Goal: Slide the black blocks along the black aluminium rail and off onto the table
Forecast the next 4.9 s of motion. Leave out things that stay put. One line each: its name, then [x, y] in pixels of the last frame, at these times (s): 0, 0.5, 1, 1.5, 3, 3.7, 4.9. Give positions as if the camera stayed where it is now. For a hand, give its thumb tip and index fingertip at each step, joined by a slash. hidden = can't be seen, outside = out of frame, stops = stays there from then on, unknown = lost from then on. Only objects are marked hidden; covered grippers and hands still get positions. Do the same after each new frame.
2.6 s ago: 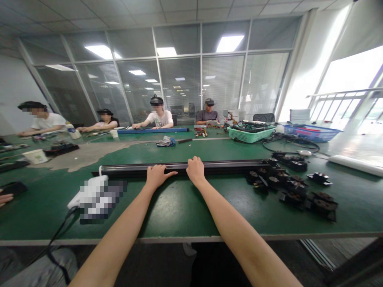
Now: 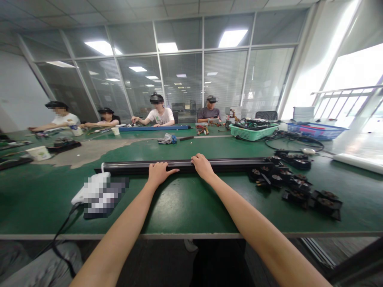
right hand: [193, 161]/[192, 162] [194, 161]/[193, 162] [197, 161]/[194, 162] [194, 161]/[195, 161] [199, 161]/[197, 162] stops

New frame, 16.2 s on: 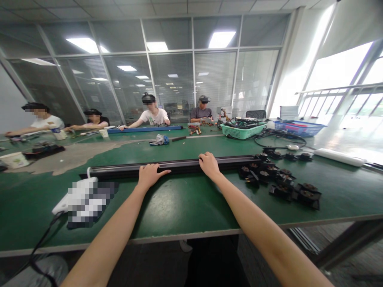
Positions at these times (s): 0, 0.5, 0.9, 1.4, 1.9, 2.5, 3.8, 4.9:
right hand: [201, 159]/[199, 158] [200, 159]/[207, 158] [201, 159]/[207, 159] [202, 159]/[207, 159] stops

